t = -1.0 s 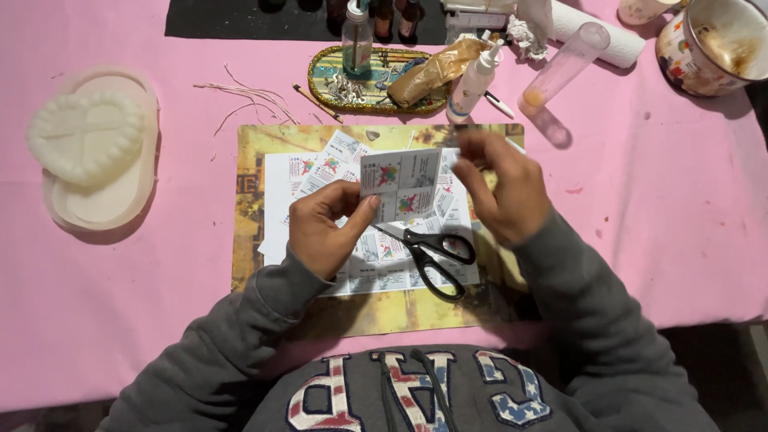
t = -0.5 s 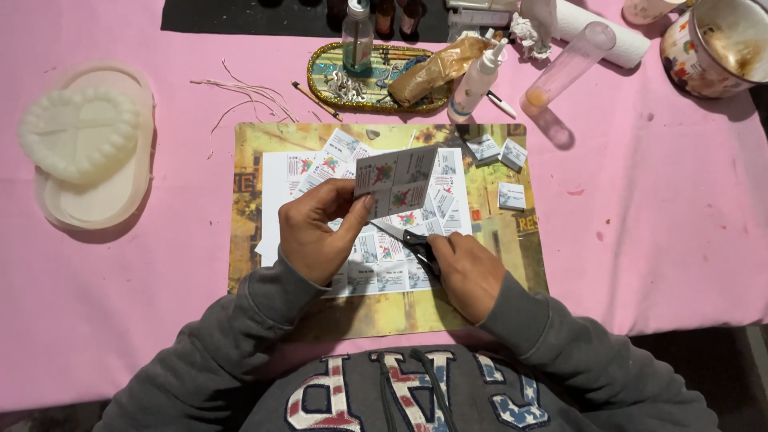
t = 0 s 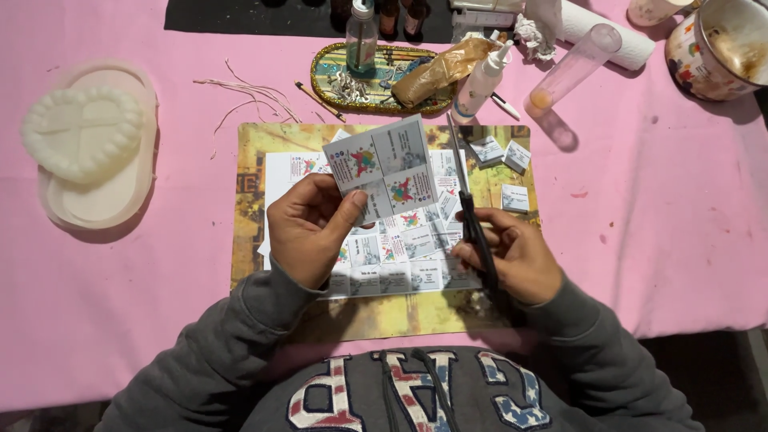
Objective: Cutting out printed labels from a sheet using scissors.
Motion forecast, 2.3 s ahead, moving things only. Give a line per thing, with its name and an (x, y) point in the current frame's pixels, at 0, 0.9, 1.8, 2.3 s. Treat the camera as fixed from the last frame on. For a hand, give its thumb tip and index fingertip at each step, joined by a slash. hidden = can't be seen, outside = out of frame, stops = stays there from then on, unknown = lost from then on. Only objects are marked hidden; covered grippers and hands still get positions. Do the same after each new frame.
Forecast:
small printed sheet of four labels: (382, 169) (378, 169) (392, 214) (398, 205)
black-handled scissors: (468, 212) (413, 243) (493, 202) (498, 201)
left hand: (360, 198)/(359, 191) (357, 198)/(356, 191) (378, 222)/(357, 167) (376, 219)/(377, 207)
right hand: (461, 255)/(458, 220) (430, 297)/(387, 244) (431, 234)/(447, 207) (435, 231)/(454, 208)

